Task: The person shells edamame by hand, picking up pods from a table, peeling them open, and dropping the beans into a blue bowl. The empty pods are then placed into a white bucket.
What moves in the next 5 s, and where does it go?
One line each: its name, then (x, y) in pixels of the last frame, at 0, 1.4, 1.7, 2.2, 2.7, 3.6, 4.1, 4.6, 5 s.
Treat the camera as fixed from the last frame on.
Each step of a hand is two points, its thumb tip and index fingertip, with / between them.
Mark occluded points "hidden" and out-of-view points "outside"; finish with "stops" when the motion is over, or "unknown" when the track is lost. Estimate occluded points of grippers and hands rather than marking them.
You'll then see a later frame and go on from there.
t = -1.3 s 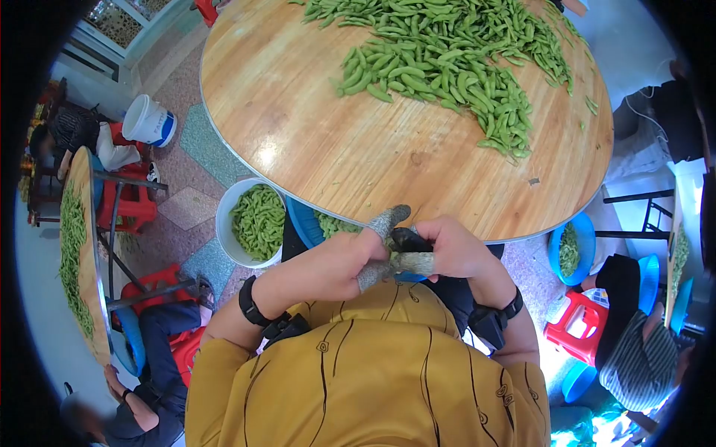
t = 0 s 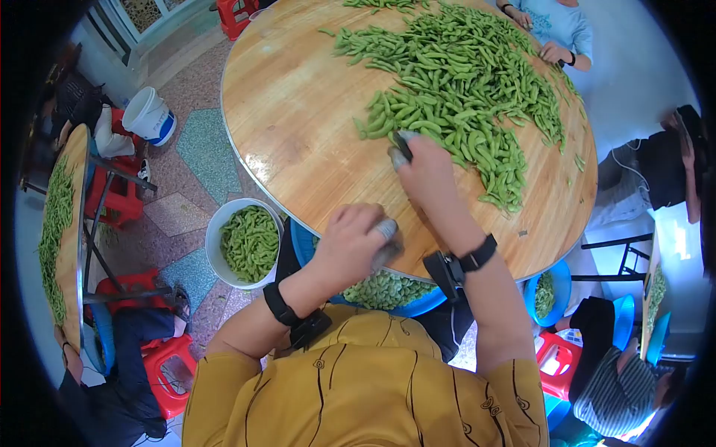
green edamame pod: hidden (398, 258) (398, 250) (398, 254) (406, 258) (407, 270) (395, 274) (384, 257) (388, 261)
left hand: (380, 240)/(389, 226) (391, 270)/(392, 263) (395, 267)/(400, 271) (394, 272)/(396, 272) (401, 275)/(402, 277) (404, 281)/(408, 288) (380, 287)/(392, 289) (371, 274)/(381, 276) (381, 265)/(390, 272)
right hand: (394, 149)/(401, 140) (407, 270)/(394, 241) (426, 269)/(415, 238) (415, 287)/(399, 263) (423, 271)/(409, 249) (417, 266)/(411, 265) (396, 281)/(408, 268) (402, 275)/(398, 261) (399, 274)/(394, 263)

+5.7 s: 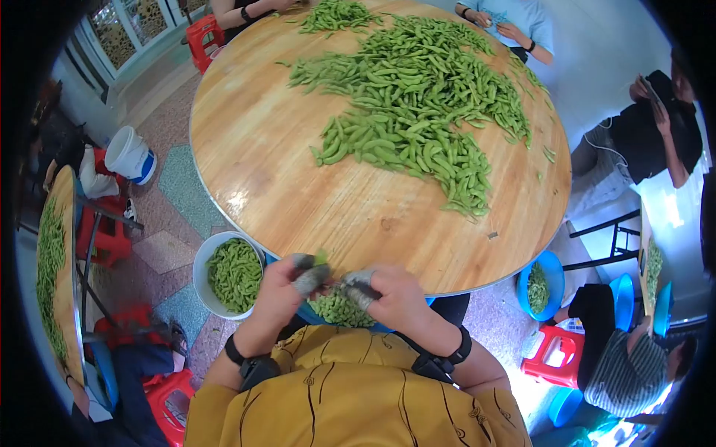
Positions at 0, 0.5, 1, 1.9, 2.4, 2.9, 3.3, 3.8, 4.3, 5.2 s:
green edamame pod: hidden hidden (384, 210) (373, 255) (368, 265) (371, 274) (365, 289) (320, 289) (342, 297) hidden
left hand: (321, 269)/(327, 266) (232, 273)/(223, 254) (360, 244)/(371, 227) (365, 276)/(365, 259) (363, 281)/(360, 264) (353, 280)/(366, 292) (337, 313)/(352, 299) (310, 308)/(318, 313) (336, 322)/(329, 319) (253, 290)/(252, 292)
right hand: (360, 289)/(355, 274) (427, 163)/(435, 155) (397, 227)/(397, 219) (387, 281)/(376, 255) (383, 289)/(367, 269) (397, 297)/(377, 279) (364, 299)/(369, 272) (361, 315)/(361, 298) (350, 312)/(354, 296) (371, 213)/(380, 201)

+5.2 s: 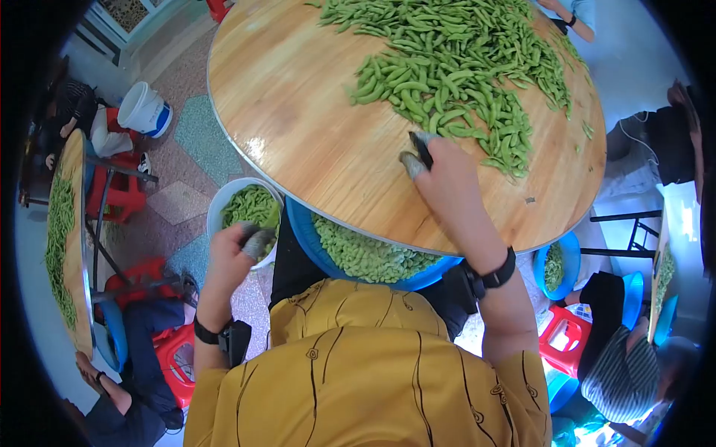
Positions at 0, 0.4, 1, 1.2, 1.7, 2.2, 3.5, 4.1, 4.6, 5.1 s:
green edamame pod: hidden hidden (385, 218) (386, 221) (379, 232) (386, 220) hidden hidden hidden hidden
green edamame pod: hidden hidden hidden hidden hidden hidden hidden (402, 192) (402, 209) (392, 226)
left hand: (271, 239)/(268, 241) (293, 213)/(286, 203) (386, 231)/(391, 228) (383, 234)/(383, 231) (363, 238)/(372, 248) (373, 236)/(376, 219) (259, 223)/(252, 214) (399, 214)/(403, 201) (394, 228)/(390, 214) (391, 237)/(390, 221)
right hand: (410, 158)/(421, 146) (397, 179)/(412, 173) (405, 251)/(394, 214) (403, 245)/(387, 216) (401, 255)/(386, 241) (402, 253)/(387, 231) (461, 153)/(469, 142) (427, 227)/(427, 200) (418, 243)/(400, 217) (408, 246)/(394, 224)

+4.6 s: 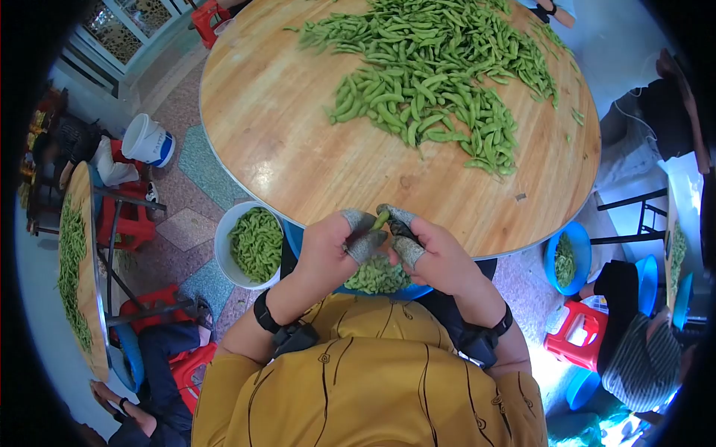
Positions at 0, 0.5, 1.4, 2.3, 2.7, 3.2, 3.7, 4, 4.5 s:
green edamame pod: (381, 219) (374, 236) (375, 258) hidden hidden hidden hidden hidden hidden
left hand: (375, 238)/(370, 225) (375, 247)/(372, 232) (361, 282)/(373, 269) (334, 274)/(335, 278) (358, 285)/(362, 288) (331, 269)/(332, 277) (247, 252)/(244, 253) (251, 227)/(249, 229) (383, 207)/(386, 202)
right hand: (398, 250)/(380, 227) (390, 255)/(375, 234) (379, 269)/(381, 241) (365, 278)/(363, 260) (363, 271)/(357, 260) (364, 275)/(362, 255) (393, 198)/(401, 179) (418, 150)/(428, 144) (420, 206)/(428, 189)

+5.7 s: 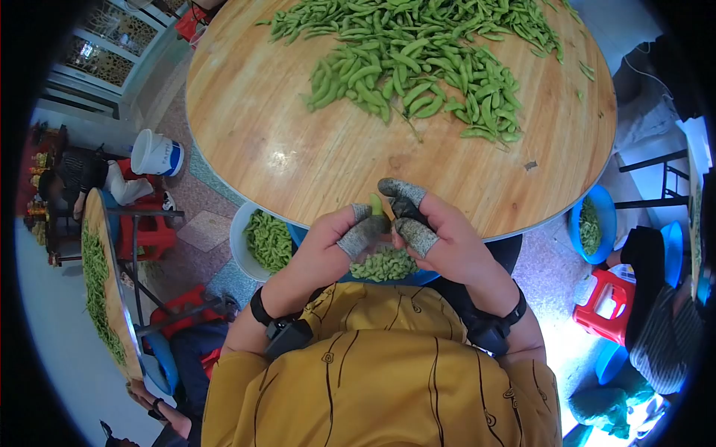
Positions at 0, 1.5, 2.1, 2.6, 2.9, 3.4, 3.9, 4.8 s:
green edamame pod: (376, 206) (370, 241) hidden hidden hidden (363, 251) hidden hidden
left hand: (374, 232)/(383, 227) (363, 236)/(372, 252) (363, 245)/(375, 245) (365, 263)/(375, 268) (358, 265)/(369, 269) (350, 273)/(360, 250) (320, 259)/(331, 251) (273, 216)/(285, 211)
right hand: (403, 235)/(383, 194) (392, 254)/(377, 235) (382, 268)/(366, 238) (377, 259)/(375, 246) (368, 264)/(368, 250) (379, 245)/(380, 229) (371, 225)/(372, 209) (368, 176)/(373, 159)

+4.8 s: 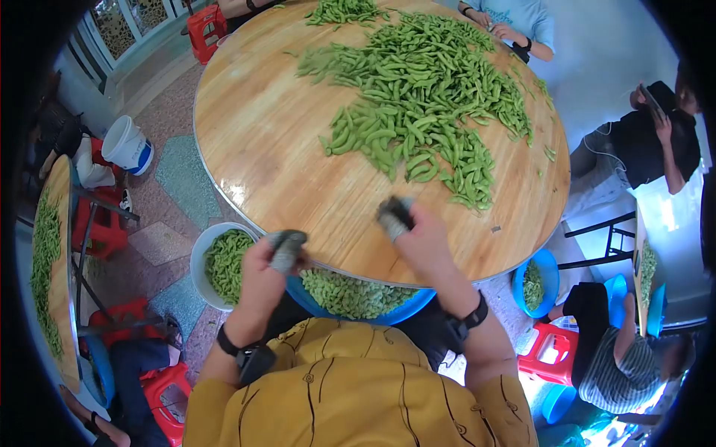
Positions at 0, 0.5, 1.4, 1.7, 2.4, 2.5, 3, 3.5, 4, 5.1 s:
green edamame pod: hidden hidden (382, 250) (382, 264) (383, 258) (384, 264) (373, 284) (347, 275) hidden hidden
green edamame pod: hidden hidden (424, 180) (424, 180) (424, 180) (424, 180) (424, 180) (424, 180) (424, 180) (412, 221)
left hand: (295, 241)/(304, 238) (247, 248)/(238, 234) (378, 273)/(386, 270) (372, 281)/(366, 274) (366, 273)/(368, 266) (366, 269)/(371, 259) (353, 303)/(368, 287) (326, 288)/(326, 281) (348, 302)/(350, 306) (471, 388)/(481, 365)
right hand: (383, 222)/(386, 209) (412, 161)/(425, 150) (399, 281)/(386, 260) (391, 284)/(378, 260) (395, 287)/(382, 266) (395, 289)/(382, 268) (379, 291)/(385, 273) (362, 303)/(366, 286) (362, 302)/(362, 288) (421, 230)/(424, 219)

